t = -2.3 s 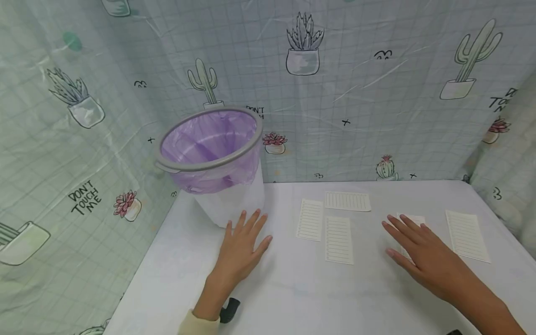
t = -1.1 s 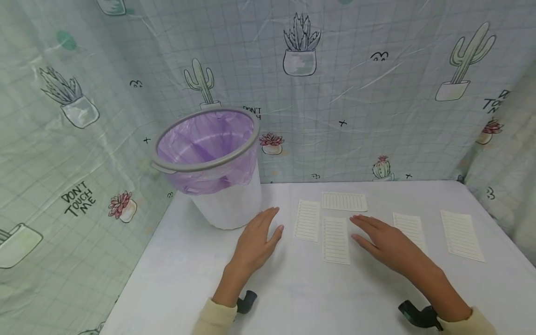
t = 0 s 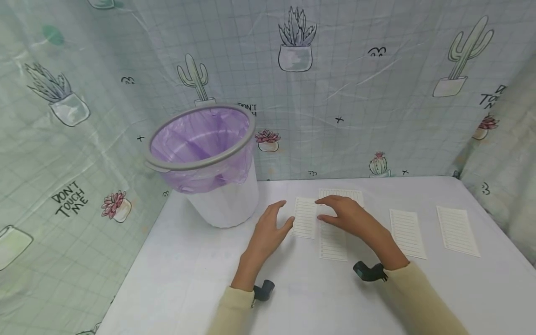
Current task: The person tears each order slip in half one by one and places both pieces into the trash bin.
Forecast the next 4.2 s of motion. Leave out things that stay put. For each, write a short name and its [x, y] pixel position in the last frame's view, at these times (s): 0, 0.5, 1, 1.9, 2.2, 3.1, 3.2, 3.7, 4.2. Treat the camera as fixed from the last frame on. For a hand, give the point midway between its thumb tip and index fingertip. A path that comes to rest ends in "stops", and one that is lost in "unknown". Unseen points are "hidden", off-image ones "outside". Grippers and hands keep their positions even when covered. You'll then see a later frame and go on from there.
right hand: [317, 212] [306, 205] [302, 202] [301, 204] [301, 199] [294, 204] stops

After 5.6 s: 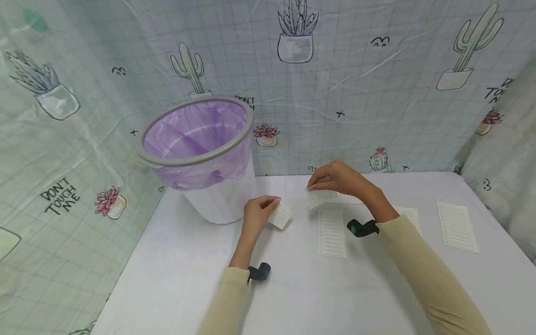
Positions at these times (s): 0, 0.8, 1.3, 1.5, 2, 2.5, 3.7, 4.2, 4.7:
white lined order slip: [322, 198] [322, 201] [320, 200] [319, 199] [315, 197] [307, 190] [280, 171] [272, 152] [265, 138]
torn half of white order slip: [281, 216] [270, 218] [264, 220] [260, 223] [252, 222] [244, 216] [226, 180] [218, 163] [208, 143]
left hand: [277, 200] [271, 201] [267, 206] [266, 210] [258, 211] [250, 205] [228, 169] [219, 150] [213, 131]
right hand: [308, 191] [308, 195] [306, 197] [306, 196] [302, 193] [297, 186] [273, 165] [263, 143] [256, 129]

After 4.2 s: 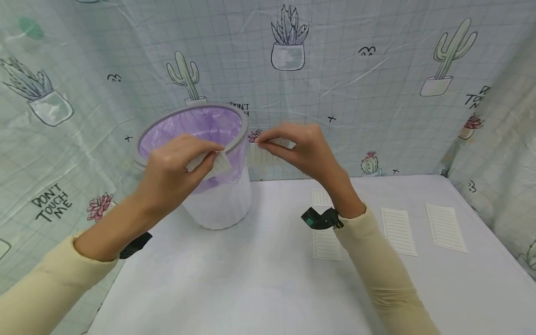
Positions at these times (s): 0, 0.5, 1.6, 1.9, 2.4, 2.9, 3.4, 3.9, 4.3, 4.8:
white lined order slip: [268, 154] [261, 141] [243, 113] [233, 109] [218, 110] [210, 105] [203, 143] hidden hidden hidden
torn half of white order slip: [216, 166] [207, 146] [197, 128] [193, 123] [180, 118] [178, 116] hidden hidden hidden hidden
left hand: [217, 153] [212, 135] [203, 108] [197, 102] [185, 97] [184, 96] [185, 98] [193, 104] [207, 119] [225, 142]
right hand: [259, 146] [252, 132] [229, 97] [218, 94] [201, 96] [193, 91] [196, 95] [207, 100] [230, 112] [267, 139]

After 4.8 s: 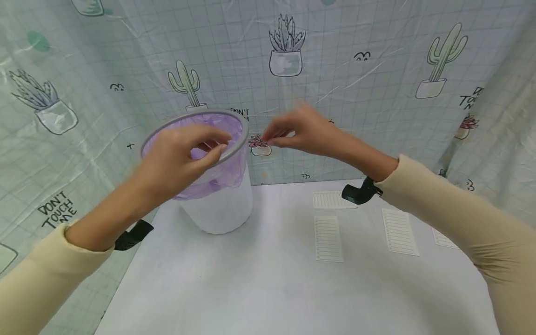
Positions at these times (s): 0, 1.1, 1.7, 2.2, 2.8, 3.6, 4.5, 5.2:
white lined order slip: [328, 238] [328, 238] [328, 238] [328, 238] [328, 238] [329, 237] [320, 231] [318, 226]
left hand: [226, 148] [275, 199] [297, 210] [309, 219] [314, 236] [313, 242] [307, 233] [308, 220]
right hand: [266, 144] [319, 192] [329, 209] [327, 223] [324, 228] [322, 231] [320, 229] [315, 220]

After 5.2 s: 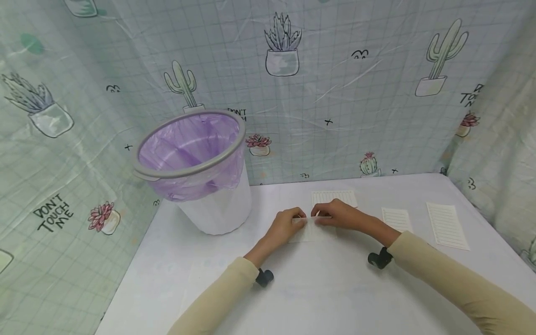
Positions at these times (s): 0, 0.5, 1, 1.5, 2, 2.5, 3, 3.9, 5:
white lined order slip: [314, 229] [311, 224] [310, 223] [309, 220] [317, 206] [320, 209] [323, 203] [322, 199] [313, 187]
torn half of white order slip: hidden hidden hidden hidden [289, 214] [283, 211] [277, 209] [270, 204] [261, 194]
left hand: [305, 221] [305, 214] [306, 209] [305, 206] [291, 198] [283, 195] [279, 192] [278, 193] [269, 185]
right hand: [313, 221] [310, 215] [310, 211] [310, 207] [309, 206] [314, 203] [320, 197] [315, 193] [306, 181]

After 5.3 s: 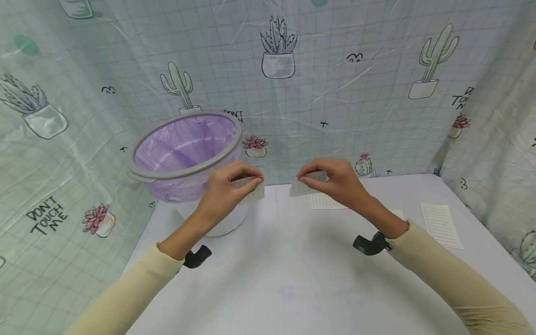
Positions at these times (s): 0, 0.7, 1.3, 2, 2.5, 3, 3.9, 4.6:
white lined order slip: [307, 186] [297, 182] [287, 179] [281, 170] [270, 168] [258, 157] [231, 133] [218, 123]
torn half of white order slip: [252, 190] [240, 184] [229, 176] [219, 162] [210, 158] [199, 152] [180, 137] [175, 134]
left hand: [261, 180] [249, 174] [236, 165] [225, 150] [216, 142] [203, 135] [187, 121] [183, 120]
right hand: [300, 179] [291, 176] [281, 173] [273, 163] [264, 157] [252, 147] [224, 118] [205, 107]

